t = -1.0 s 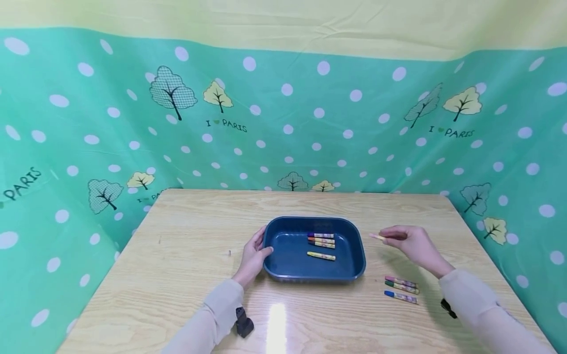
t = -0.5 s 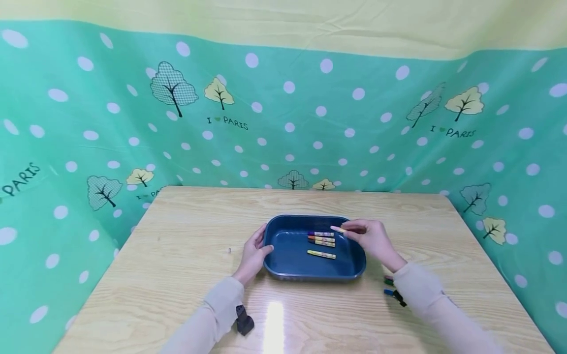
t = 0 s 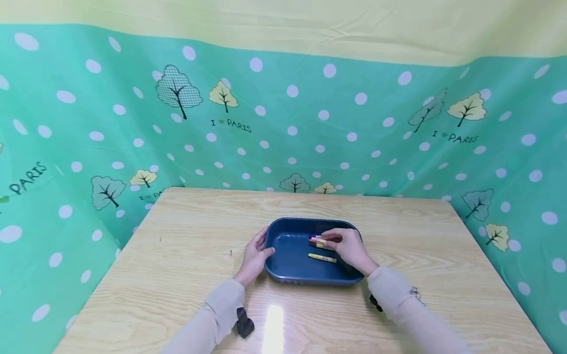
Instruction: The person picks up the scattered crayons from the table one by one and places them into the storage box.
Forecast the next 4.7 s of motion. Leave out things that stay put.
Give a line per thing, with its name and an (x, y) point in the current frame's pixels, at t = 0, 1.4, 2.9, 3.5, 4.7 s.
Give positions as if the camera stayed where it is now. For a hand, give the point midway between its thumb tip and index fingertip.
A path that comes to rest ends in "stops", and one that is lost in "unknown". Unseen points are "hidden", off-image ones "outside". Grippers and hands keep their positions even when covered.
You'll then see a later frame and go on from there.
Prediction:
pink crayon: (403, 284) (403, 284) (403, 284) (402, 281) (364, 245)
right hand: (319, 242) (317, 240) (395, 272) (398, 280) (362, 245)

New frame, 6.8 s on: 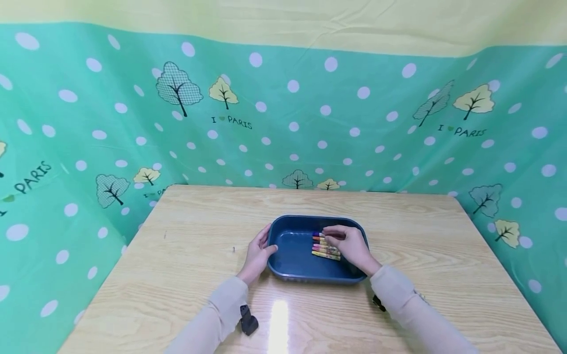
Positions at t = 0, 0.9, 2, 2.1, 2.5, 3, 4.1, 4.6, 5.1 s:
green crayon: (406, 288) (406, 288) (405, 285) (405, 285) (400, 270) (366, 248) (324, 256) (324, 275) (324, 275)
right hand: (322, 235) (377, 246) (398, 285) (397, 284) (395, 270) (361, 249) (315, 257) (316, 255) (314, 252)

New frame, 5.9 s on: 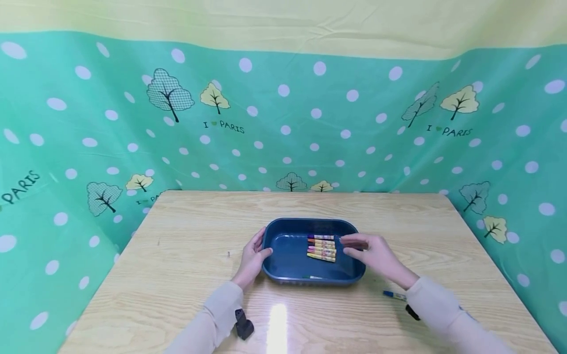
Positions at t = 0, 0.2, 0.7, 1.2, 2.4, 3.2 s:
blue crayon: (398, 296) (398, 296) (398, 296) (400, 296) (352, 251) (323, 269)
right hand: (340, 247) (359, 251) (385, 279) (395, 297) (351, 251) (318, 256)

